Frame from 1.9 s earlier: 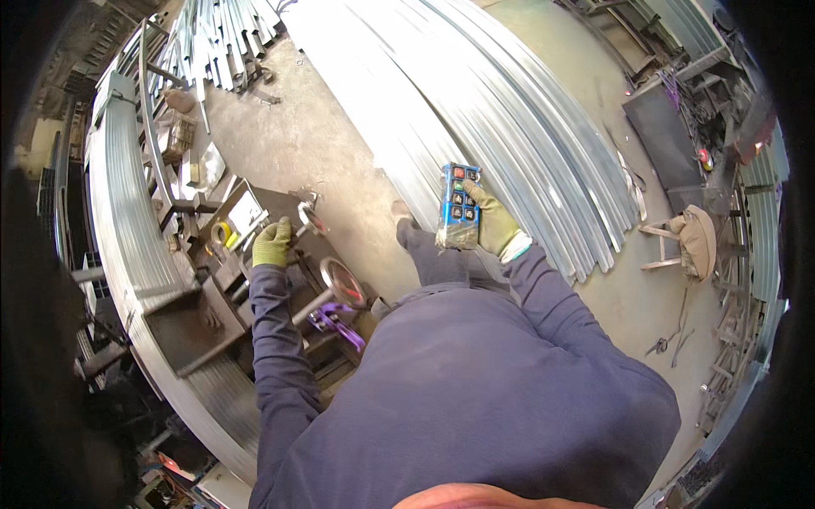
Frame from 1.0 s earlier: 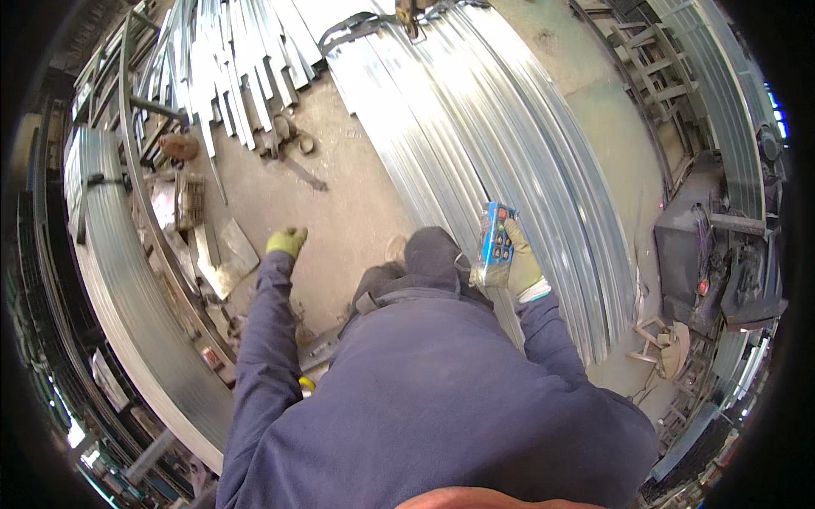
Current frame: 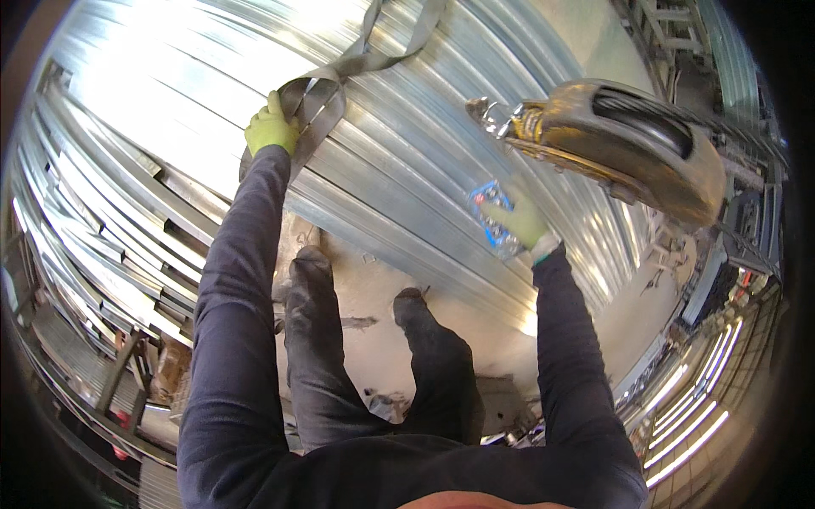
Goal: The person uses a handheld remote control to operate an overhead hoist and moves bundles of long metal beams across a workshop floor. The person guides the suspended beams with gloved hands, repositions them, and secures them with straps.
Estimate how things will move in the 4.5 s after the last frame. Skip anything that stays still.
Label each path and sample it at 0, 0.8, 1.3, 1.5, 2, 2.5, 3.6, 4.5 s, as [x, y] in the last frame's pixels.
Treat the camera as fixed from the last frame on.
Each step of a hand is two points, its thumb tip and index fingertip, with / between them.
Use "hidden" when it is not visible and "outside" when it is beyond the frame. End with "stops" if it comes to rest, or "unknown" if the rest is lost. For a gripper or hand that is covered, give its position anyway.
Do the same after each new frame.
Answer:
blue hoist remote control: [495, 218] [448, 177] [433, 197] [417, 212] [443, 258] [476, 352] [526, 387] [399, 493]
dark grey lifting strap: [334, 79] [393, 48] [406, 44] [380, 54] [321, 87] [264, 133] [338, 401] [338, 401]
yellow and black hoist hook block: [611, 143] [590, 126] [608, 98] [499, 133] [478, 131] [437, 142] hidden hidden
left hand: [294, 120]/[271, 94] [437, 64]/[432, 51] [458, 81]/[469, 70] [448, 103]/[460, 89] [365, 125]/[352, 97] [335, 132]/[317, 119] [492, 422]/[494, 370] [404, 490]/[402, 464]
right hand: [483, 207]/[489, 198] [440, 182]/[457, 160] [431, 214]/[434, 180] [418, 232]/[418, 197] [432, 253]/[436, 228] [510, 320]/[470, 315] [583, 369]/[550, 350] outside/[432, 473]

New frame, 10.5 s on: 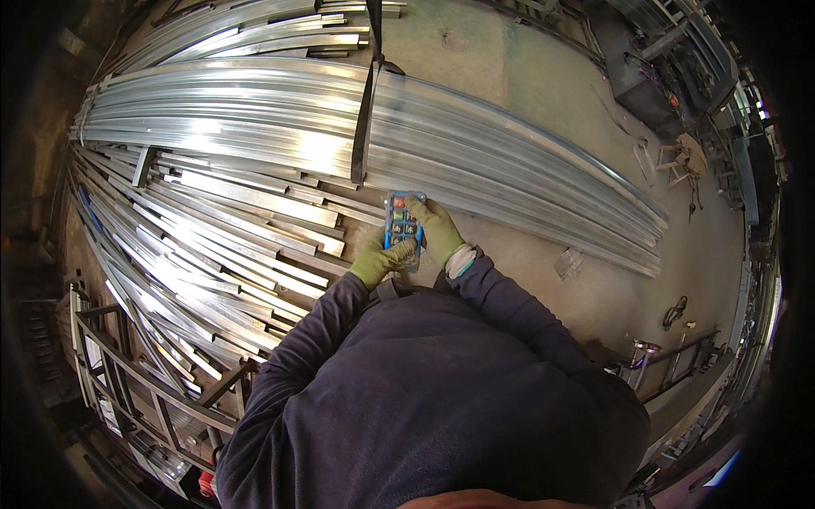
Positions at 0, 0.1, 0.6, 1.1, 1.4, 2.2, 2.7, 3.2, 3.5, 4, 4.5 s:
blue hoist remote control: [404, 228] [404, 228] [407, 228] [410, 229] [408, 229] [414, 232] [423, 228] [471, 236] [490, 236] [542, 247] [520, 222]
left hand: [412, 244]/[408, 232] [412, 245]/[409, 232] [414, 244]/[412, 231] [415, 242]/[417, 233] [413, 243]/[412, 230] [412, 250]/[413, 235] [417, 245]/[419, 233] [373, 123]/[358, 108] outside outside outside
right hand: [411, 196]/[399, 200] [411, 197]/[400, 202] [416, 198]/[405, 202] [420, 199]/[408, 201] [416, 200]/[403, 201] [426, 203]/[414, 203] [438, 205]/[429, 200] [491, 212]/[475, 211] [516, 215]/[497, 213] [562, 226]/[547, 222] [550, 203]/[528, 200]

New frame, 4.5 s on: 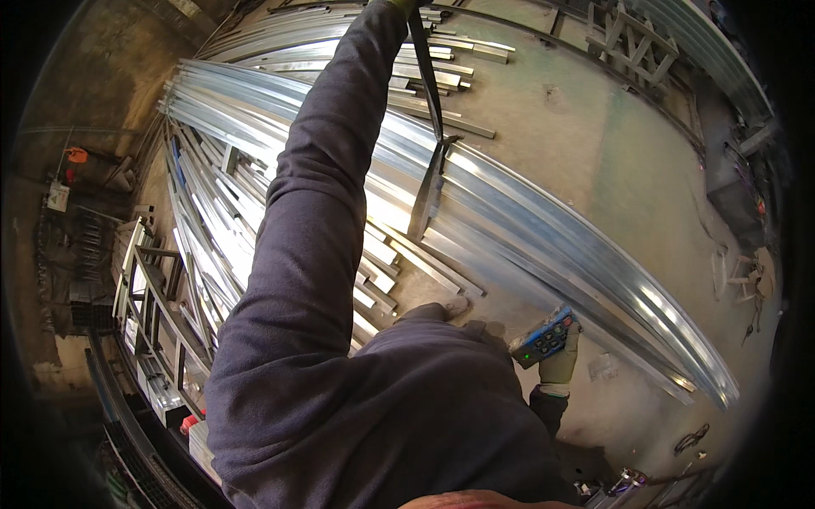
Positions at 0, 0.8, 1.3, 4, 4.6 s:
blue hoist remote control: [542, 337] [532, 354] [533, 353] [559, 366] [675, 238]
dark grey lifting strap: [438, 130] [432, 135] [431, 141] [431, 108] [464, 115]
bundle of long galvanized metal beams: [433, 191] [428, 187] [432, 185] [449, 166] [457, 172]
right hand: [579, 329]/[561, 317] [568, 346]/[550, 331] [564, 347]/[548, 336] [571, 364]/[569, 350] [688, 240]/[679, 230]

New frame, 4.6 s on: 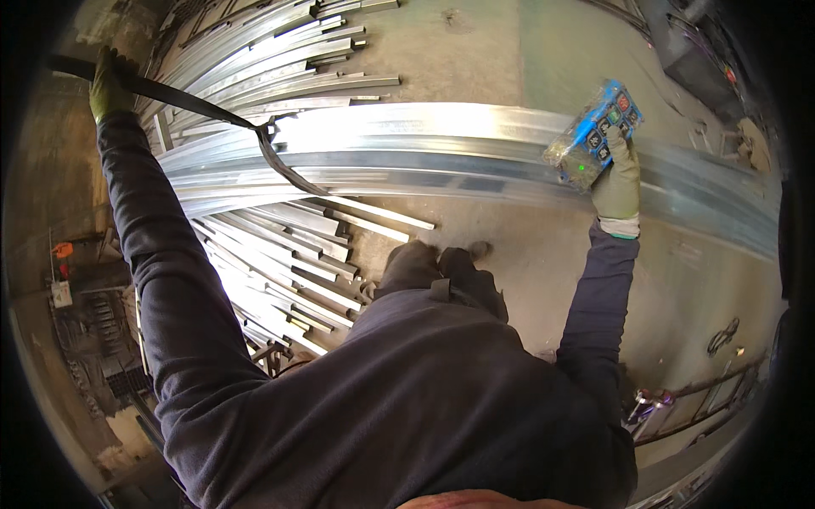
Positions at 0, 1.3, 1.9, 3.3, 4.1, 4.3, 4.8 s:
blue hoist remote control: [593, 134] [639, 140] [697, 208] [738, 224] [734, 226] stops
dark grey lifting strap: [236, 120] [315, 105] [489, 101] [649, 184] [676, 174] [675, 181] [637, 190]
bundle of long galvanized metal beams: [299, 153] [416, 102] [510, 119] [700, 165] [653, 179] [674, 178] [700, 181]
left hand: [105, 50]/[116, 50] [181, 31]/[195, 41] [409, 13]/[366, 23] [717, 175]/[718, 198] [718, 181]/[711, 198] [719, 184]/[706, 199] [681, 166]/[663, 186]
right hand: [616, 132]/[602, 118] [650, 127]/[637, 126] [710, 194]/[704, 191] [735, 230]/[744, 210] [743, 216]/[736, 211] [738, 217]/[735, 208] [739, 212]/[729, 211]

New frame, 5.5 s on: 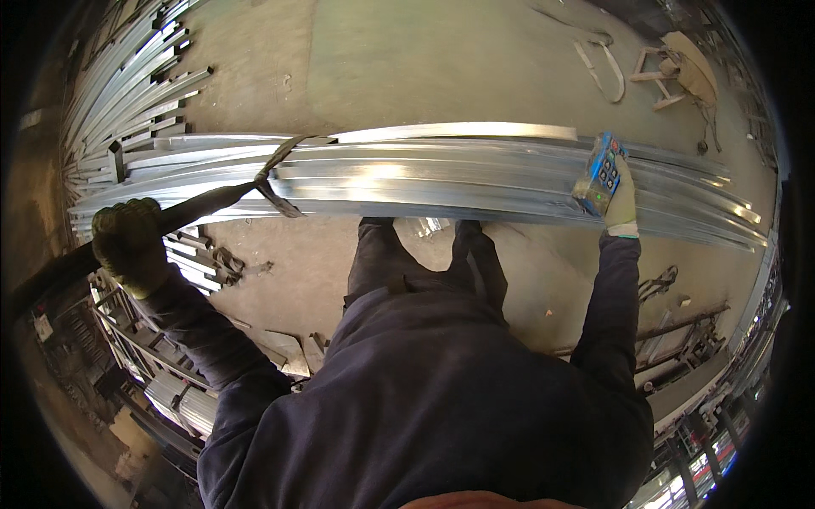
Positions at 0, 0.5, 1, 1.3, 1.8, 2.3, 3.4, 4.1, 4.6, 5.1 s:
blue hoist remote control: [599, 176] [597, 175] [592, 169] [593, 172] [577, 158] [541, 265] [337, 130] outside outside outside
dark grey lifting strap: [229, 195] [227, 197] [197, 206] [192, 210] [229, 201] [233, 185] [169, 230] [270, 211] [328, 224] [329, 199]
bundle of long galvanized metal beams: [293, 176] [298, 173] [305, 177] [307, 176] [305, 180] [315, 184] [306, 178] stops
left hand: [98, 227]/[121, 237] [102, 237]/[123, 246] [112, 243]/[127, 241] [116, 255]/[135, 252] [157, 234]/[149, 229] [181, 193]/[178, 181] [110, 231]/[113, 210] [199, 312]/[223, 306] [303, 303]/[314, 302] [323, 208]/[354, 200]
right hand: [619, 156]/[603, 148] [617, 152]/[600, 152] [608, 141]/[589, 144] [604, 145]/[586, 146] [587, 131]/[572, 133] [564, 250]/[551, 240] [338, 51]/[332, 47] outside outside unknown

